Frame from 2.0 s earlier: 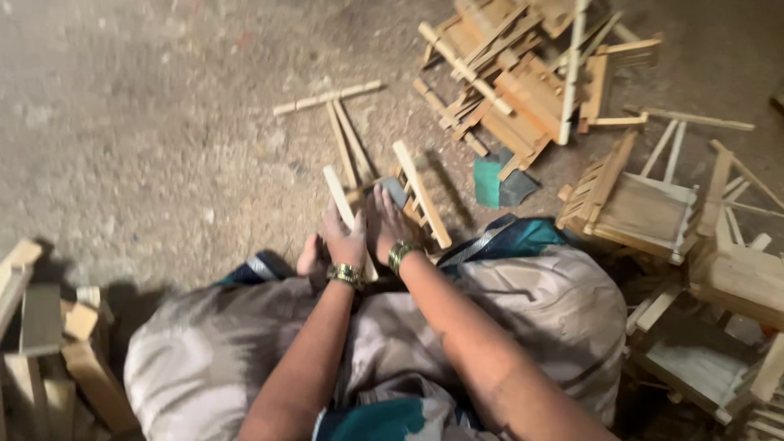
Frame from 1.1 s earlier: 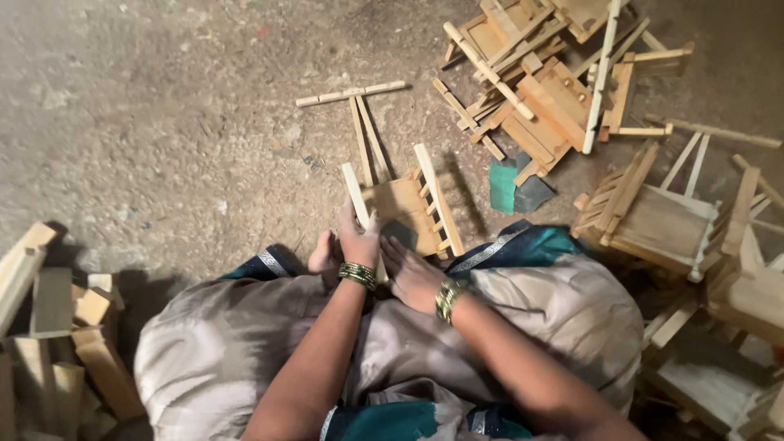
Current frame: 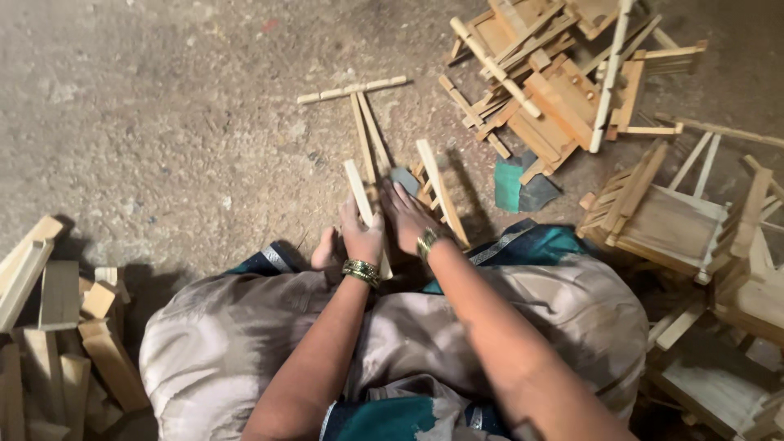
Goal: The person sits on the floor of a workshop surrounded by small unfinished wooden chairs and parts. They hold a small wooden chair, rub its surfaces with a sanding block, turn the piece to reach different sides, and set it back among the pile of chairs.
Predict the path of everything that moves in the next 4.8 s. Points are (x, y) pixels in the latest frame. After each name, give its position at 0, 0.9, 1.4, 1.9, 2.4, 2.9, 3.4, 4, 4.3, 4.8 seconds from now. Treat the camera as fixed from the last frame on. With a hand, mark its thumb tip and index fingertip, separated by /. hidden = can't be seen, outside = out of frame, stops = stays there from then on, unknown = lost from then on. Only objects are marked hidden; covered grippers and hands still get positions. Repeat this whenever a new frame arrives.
grey sandpaper piece: (402, 183) (404, 188) (406, 186) (399, 229) (381, 235) (376, 219) (423, 202) (419, 205) (425, 193) (419, 196)
left hand: (378, 214)/(355, 189) (373, 213)/(345, 179) (374, 216)/(347, 179) (375, 215)/(346, 179) (356, 217)/(326, 184) (363, 213)/(334, 183) (375, 197)/(351, 175) (386, 190)/(358, 168) (397, 191)/(375, 176) (411, 197)/(404, 202)
right hand: (405, 225)/(383, 191) (405, 231)/(381, 198) (404, 225)/(385, 189) (411, 273)/(381, 239) (395, 273)/(375, 256) (387, 225)/(378, 210) (435, 200)/(432, 176) (430, 197)/(437, 209) (436, 184)/(437, 199) (427, 198)/(425, 175)

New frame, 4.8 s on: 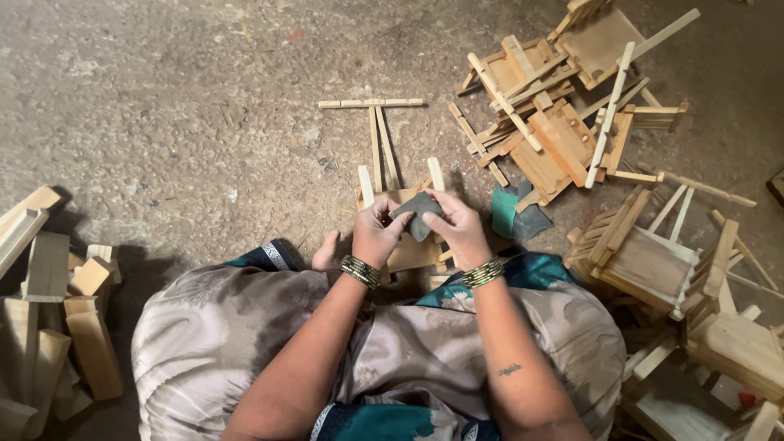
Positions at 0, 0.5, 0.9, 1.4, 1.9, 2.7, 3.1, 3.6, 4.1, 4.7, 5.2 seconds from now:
grey sandpaper piece: (418, 214) (426, 219) (424, 213) (420, 208) (419, 212) (402, 244) (388, 197) (389, 226) (392, 255) (403, 251) (390, 195)
left hand: (410, 214)/(402, 218) (413, 219)/(404, 224) (409, 218)/(400, 224) (404, 215)/(395, 225) (404, 215)/(400, 223) (381, 226)/(356, 184) (377, 229)/(355, 185) (371, 238)/(349, 193) (372, 235)/(353, 191) (372, 231)/(353, 187) (370, 229)/(349, 185)
right hand: (426, 217)/(426, 195) (412, 234)/(418, 211) (415, 229)/(423, 202) (415, 228)/(412, 221) (433, 224)/(431, 203) (402, 256)/(393, 236) (395, 204)/(386, 191) (390, 237)/(379, 214) (392, 266)/(379, 244) (401, 259)/(403, 242) (391, 204)/(387, 184)

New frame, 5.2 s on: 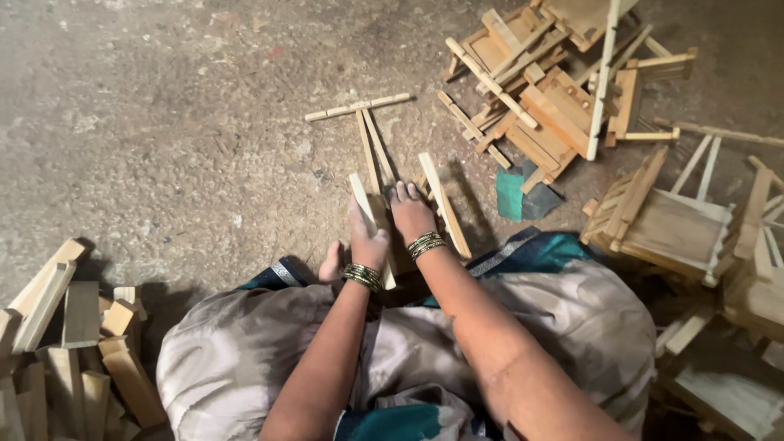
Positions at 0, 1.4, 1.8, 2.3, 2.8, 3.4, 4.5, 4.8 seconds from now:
grey sandpaper piece: (394, 192) (388, 193) (410, 239) (402, 223) (388, 193) (394, 218) (409, 256) (441, 243)
right hand: (397, 201)/(390, 181) (392, 203)/(385, 184) (410, 258)/(395, 235) (406, 241)/(397, 225) (400, 212)/(386, 199) (404, 254)/(378, 209) (413, 267)/(396, 248) (465, 273)/(442, 246)

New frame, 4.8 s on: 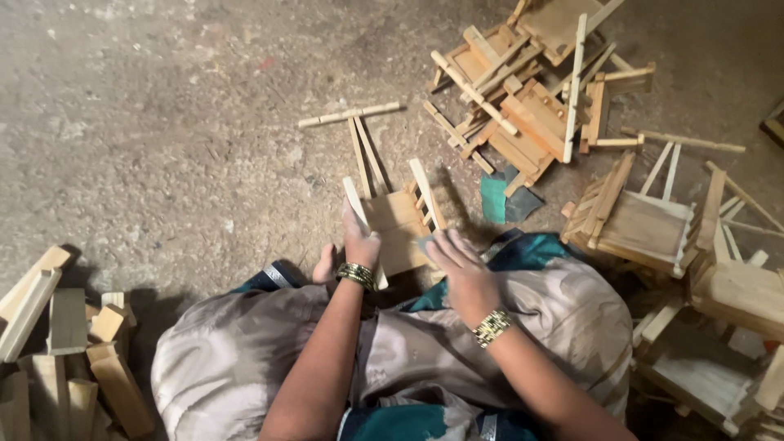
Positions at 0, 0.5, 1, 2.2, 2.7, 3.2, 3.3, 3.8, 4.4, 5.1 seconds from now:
small wooden chair-like cart with T-shaped handle: (394, 223) (392, 226) (394, 226) (390, 227) (391, 225) (392, 224) (391, 223) (402, 204) (404, 211) (404, 217)
grey sandpaper piece: (429, 246) (413, 166) (440, 252) (458, 256) (442, 260) (441, 256) (448, 254) (496, 196) (450, 195) (460, 194)
left hand: (372, 230)/(347, 192) (369, 235)/(344, 195) (370, 237)/(347, 195) (366, 232)/(337, 192) (367, 224)/(340, 185) (368, 225)/(340, 187) (368, 226)/(339, 190) (374, 232)/(366, 179) (372, 246)/(374, 198) (365, 254)/(378, 211)
right hand: (452, 274)/(429, 249) (422, 173)/(404, 160) (458, 267)/(433, 242) (450, 248)/(459, 249) (452, 254)/(449, 248) (449, 252)/(449, 244) (454, 251)/(455, 242) (505, 204)/(505, 191) (470, 203)/(446, 181) (465, 215)/(451, 189)

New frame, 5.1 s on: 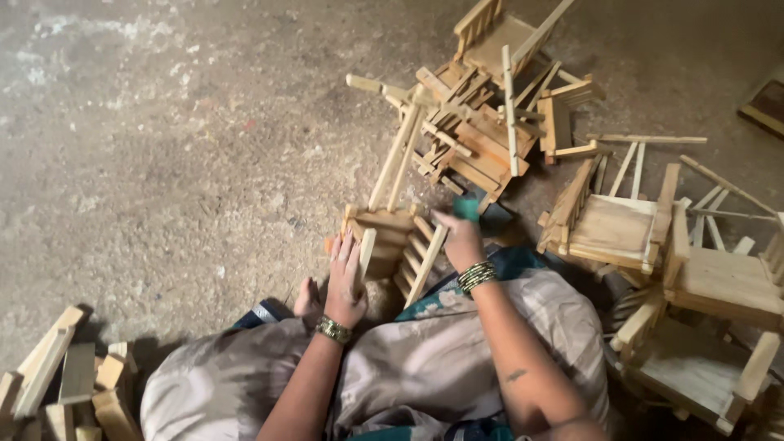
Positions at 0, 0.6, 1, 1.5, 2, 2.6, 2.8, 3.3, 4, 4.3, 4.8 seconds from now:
small wooden chair-like cart with T-shaped handle: (385, 246) (385, 244) (385, 247) (401, 239) (407, 253) (404, 239) (400, 235) (370, 241) (365, 240) (370, 241) (371, 237)
grey sandpaper piece: (439, 218) (450, 219) (410, 230) (388, 251) (412, 252) (386, 252) (386, 244) (418, 261) (366, 283) (365, 283) (356, 266)
left hand: (353, 286)/(357, 243) (351, 289)/(350, 244) (371, 282)/(365, 246) (386, 277)/(384, 248) (403, 281)/(401, 258) (398, 275)/(389, 245) (394, 270)/(387, 238) (366, 242)/(341, 219) (326, 237)/(313, 206) (308, 230)/(323, 212) (317, 227)/(325, 211)
right hand: (446, 237)/(429, 215) (458, 222)/(456, 207) (420, 244)/(402, 221) (403, 273)/(380, 245) (425, 270)/(407, 239) (410, 266)/(385, 240) (409, 259)/(388, 236) (424, 263)/(421, 244) (386, 296)/(354, 287) (379, 299)/(352, 282) (373, 281)/(342, 269)

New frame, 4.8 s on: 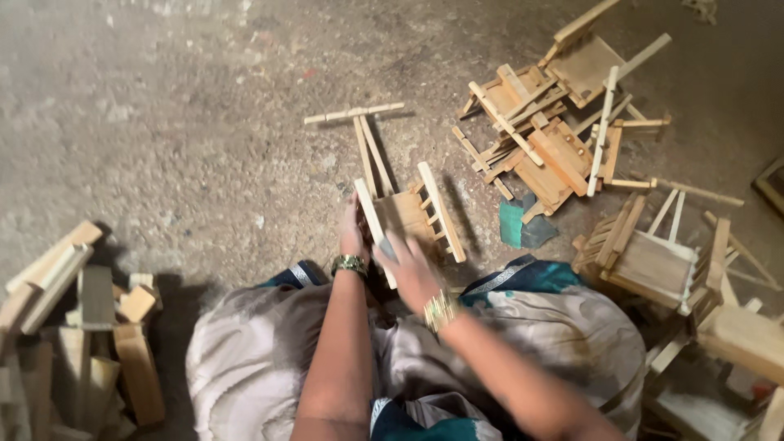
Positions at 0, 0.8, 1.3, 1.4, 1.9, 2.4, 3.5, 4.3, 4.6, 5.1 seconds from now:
small wooden chair-like cart with T-shaped handle: (402, 222) (408, 226) (408, 217) (407, 220) (408, 224) (408, 225) (406, 223) (420, 228) stops
grey sandpaper piece: (388, 247) (410, 277) (371, 214) (389, 241) (460, 260) (404, 241) (397, 224) (438, 268) (455, 263) (350, 183)
left hand: (351, 198)/(360, 184) (358, 199)/(365, 201) (345, 195)/(363, 192) (343, 198)/(363, 195) (385, 222)/(354, 200) (379, 236)/(350, 195) (377, 235)/(352, 198) (402, 223)/(362, 189) (389, 247)/(379, 216) (316, 307)/(319, 287)
right hand: (402, 266)/(374, 247) (418, 294)/(395, 275) (379, 236)/(361, 220) (400, 260)/(378, 244) (465, 263)/(460, 240) (412, 256)/(405, 244) (403, 237)/(394, 230) (441, 270)/(435, 255) (463, 265)/(460, 245) (372, 193)/(364, 174)

